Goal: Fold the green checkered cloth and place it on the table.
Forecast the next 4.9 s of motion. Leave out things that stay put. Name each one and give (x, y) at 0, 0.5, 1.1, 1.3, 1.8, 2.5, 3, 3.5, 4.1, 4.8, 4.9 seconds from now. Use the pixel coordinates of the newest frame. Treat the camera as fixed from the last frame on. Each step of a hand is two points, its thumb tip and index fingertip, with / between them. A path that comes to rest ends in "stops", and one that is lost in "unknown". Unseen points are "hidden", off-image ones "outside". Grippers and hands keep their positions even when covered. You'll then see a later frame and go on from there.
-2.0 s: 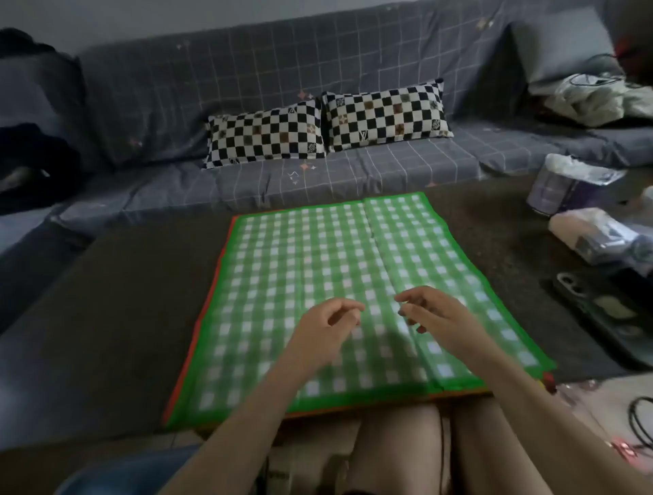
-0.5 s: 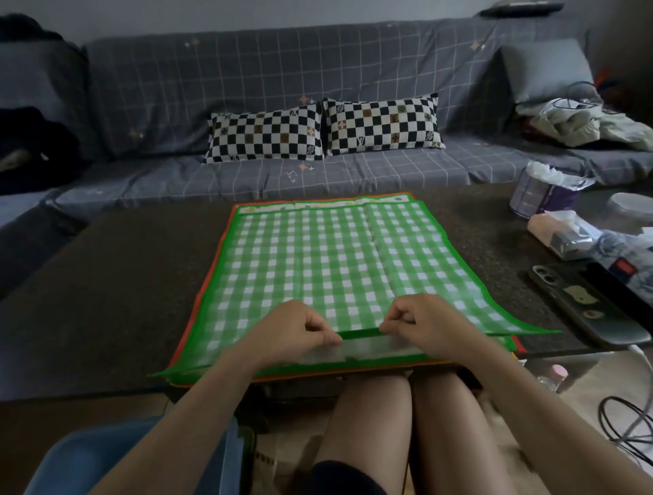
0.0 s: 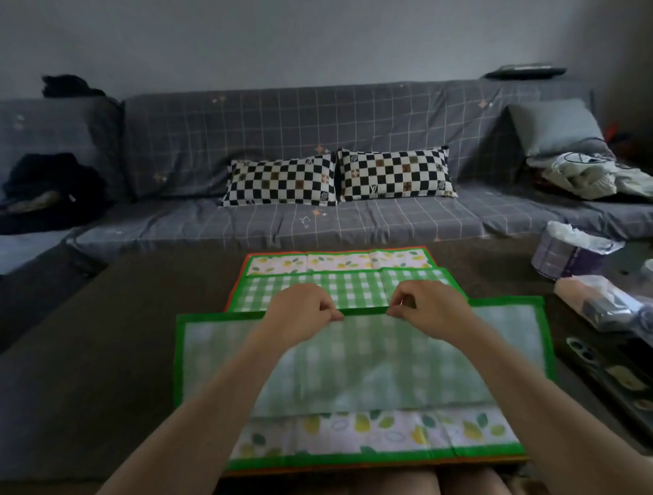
green checkered cloth: (359, 342) (353, 333) (363, 335) (357, 334) (351, 335) (347, 337) (353, 337) (350, 336) (359, 349) (362, 367) (362, 367)
left hand: (343, 310)/(336, 316) (336, 322)/(330, 318) (353, 348)/(346, 321) (353, 348)/(346, 321) (348, 349)/(341, 323) (294, 335)/(286, 316) (329, 273)/(330, 264) (322, 256)/(319, 263) (314, 278)/(313, 287) (321, 396)/(321, 404) (325, 398)/(319, 407)
right hand: (386, 306)/(390, 303) (376, 323)/(380, 321) (388, 345)/(389, 322) (422, 342)/(426, 317) (367, 343)/(368, 319) (368, 336)/(368, 316) (376, 272)/(375, 262) (377, 255)/(378, 257) (401, 282)/(407, 286) (414, 393)/(412, 395) (413, 398)/(411, 398)

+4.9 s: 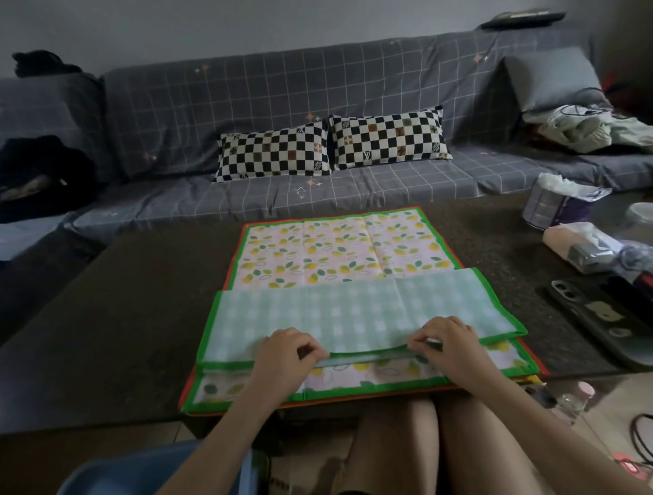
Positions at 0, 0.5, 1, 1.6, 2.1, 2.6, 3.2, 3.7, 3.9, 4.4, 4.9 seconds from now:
green checkered cloth: (359, 316) (358, 319) (356, 321) (356, 325) (354, 319) (365, 320) (362, 316) (364, 316) (363, 315) (369, 311) (409, 313)
left hand: (327, 346)/(322, 354) (354, 304)/(345, 282) (350, 304)/(346, 280) (349, 305)/(345, 280) (341, 302)/(334, 281) (271, 309)/(264, 286) (279, 307)/(271, 286) (246, 301)/(232, 291) (237, 309)/(228, 309) (260, 255)/(262, 262) (364, 258)/(350, 266)
right hand: (408, 340)/(405, 341) (398, 329)/(411, 340) (364, 295)/(361, 276) (420, 288)/(429, 269) (353, 298)/(349, 279) (350, 302)/(348, 280) (298, 328)/(301, 296) (294, 355)/(300, 298) (296, 359)/(300, 298) (300, 354)/(308, 297) (385, 302)/(381, 294)

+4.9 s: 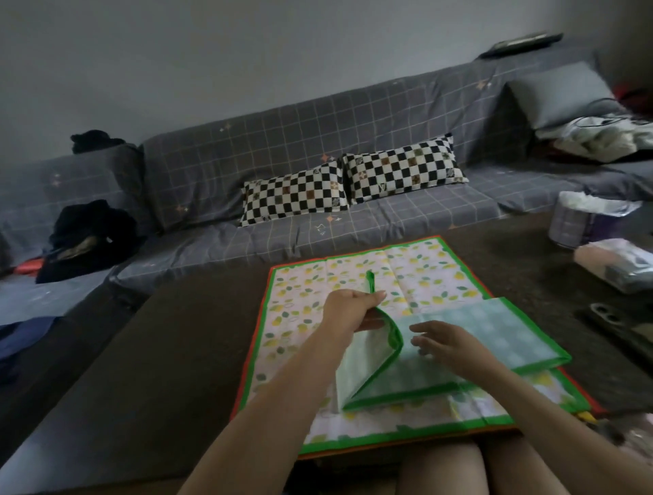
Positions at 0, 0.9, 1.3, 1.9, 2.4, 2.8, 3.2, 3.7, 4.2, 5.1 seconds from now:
green checkered cloth: (439, 349) (436, 350) (436, 348) (456, 341) (453, 338) (453, 340) (454, 340) (453, 338) (455, 336) (466, 375)
left hand: (387, 296)/(374, 305) (399, 329)/(394, 320) (404, 340)/(391, 324) (428, 353)/(413, 327) (437, 355)/(430, 325) (441, 348)/(432, 325) (427, 315)/(418, 318) (415, 309)/(409, 312) (405, 302)/(409, 308) (415, 326)/(424, 334)
right hand: (412, 338)/(408, 330) (425, 374)/(431, 339) (461, 356)/(446, 338) (484, 340)/(466, 330) (458, 350)/(457, 326) (467, 347)/(482, 322) (475, 328)/(488, 312) (489, 316)/(495, 315) (494, 309)/(489, 310) (491, 337)/(484, 328)

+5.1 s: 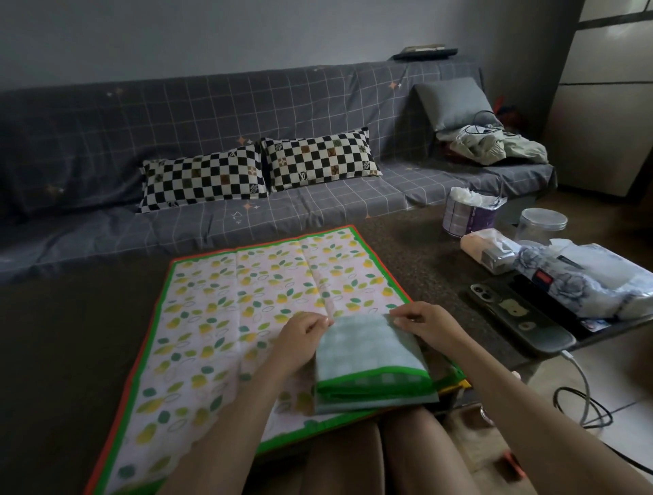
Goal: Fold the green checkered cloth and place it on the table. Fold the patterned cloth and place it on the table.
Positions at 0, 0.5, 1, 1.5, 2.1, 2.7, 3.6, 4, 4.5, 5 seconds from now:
green checkered cloth: (371, 359) (377, 365) (371, 365) (374, 362) (355, 349) (166, 353) (43, 422) (49, 421) (31, 433) (31, 433)
left hand: (325, 316)/(334, 323) (362, 335)/(344, 310) (357, 343)/(347, 313) (363, 353)/(342, 320) (323, 338)/(298, 306) (127, 345)/(92, 322) (51, 418)/(15, 398) (48, 417)/(25, 394) (97, 401)/(105, 380) (254, 427)/(259, 409)
right hand: (394, 321)/(388, 312) (381, 339)/(378, 317) (378, 343)/(389, 312) (385, 339)/(403, 314) (385, 320)/(397, 322) (198, 339)/(209, 304) (59, 417)/(81, 373) (73, 412)/(93, 371) (130, 396)/(138, 371) (279, 407)/(270, 391)

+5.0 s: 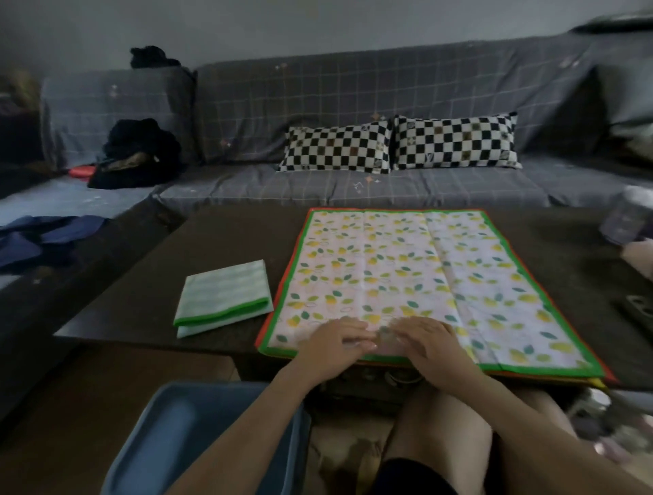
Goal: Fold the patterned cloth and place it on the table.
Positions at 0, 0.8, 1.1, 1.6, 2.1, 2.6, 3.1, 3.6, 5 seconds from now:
left hand: (375, 342)/(378, 333) (385, 354)/(389, 351) (390, 343)/(389, 350) (395, 274)/(385, 280) (372, 249)/(371, 254) (371, 255)/(371, 257) (395, 286)/(382, 265) (390, 282)/(385, 262) (351, 284)/(348, 262)
right hand: (396, 336)/(387, 324) (420, 366)/(411, 349) (424, 352)/(418, 345) (431, 275)/(441, 281) (407, 249)/(409, 253) (406, 257)/(406, 256) (405, 260)/(401, 253) (424, 278)/(427, 260) (405, 276)/(406, 258)

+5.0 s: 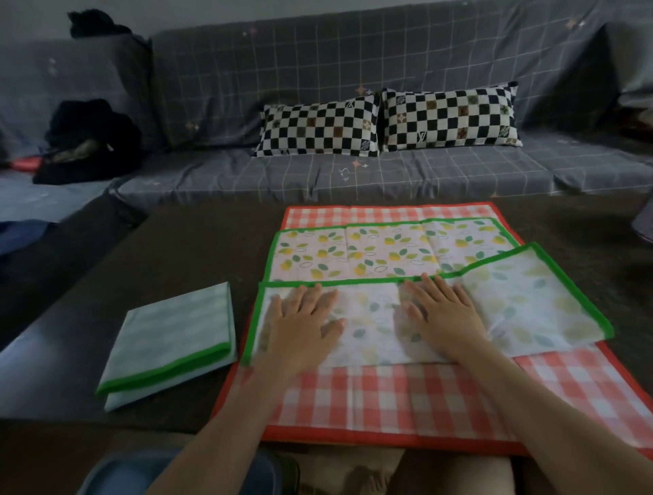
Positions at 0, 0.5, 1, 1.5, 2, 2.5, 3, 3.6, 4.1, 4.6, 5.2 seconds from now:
lemon-patterned cloth with green trim: (393, 288) (394, 286) (399, 284) (393, 288) (398, 285) (419, 307) (415, 324) (412, 326) (411, 329) (410, 332) (406, 331)
left hand: (340, 316)/(334, 284) (341, 305)/(335, 282) (384, 240)/(380, 229) (366, 223)/(363, 217) (368, 196)/(362, 201) (387, 234)/(375, 241) (385, 347)/(378, 355) (398, 344)/(378, 353) (417, 309)/(403, 278) (406, 307)/(403, 278) (408, 307)/(404, 277)
right hand: (407, 301)/(407, 275) (407, 298)/(407, 274) (420, 242)/(414, 228) (432, 223)/(430, 209) (451, 201)/(449, 204) (500, 231)/(502, 233) (503, 336)/(497, 337) (505, 365)/(500, 362) (491, 344)/(494, 339) (439, 301)/(438, 275) (486, 296)/(496, 271)

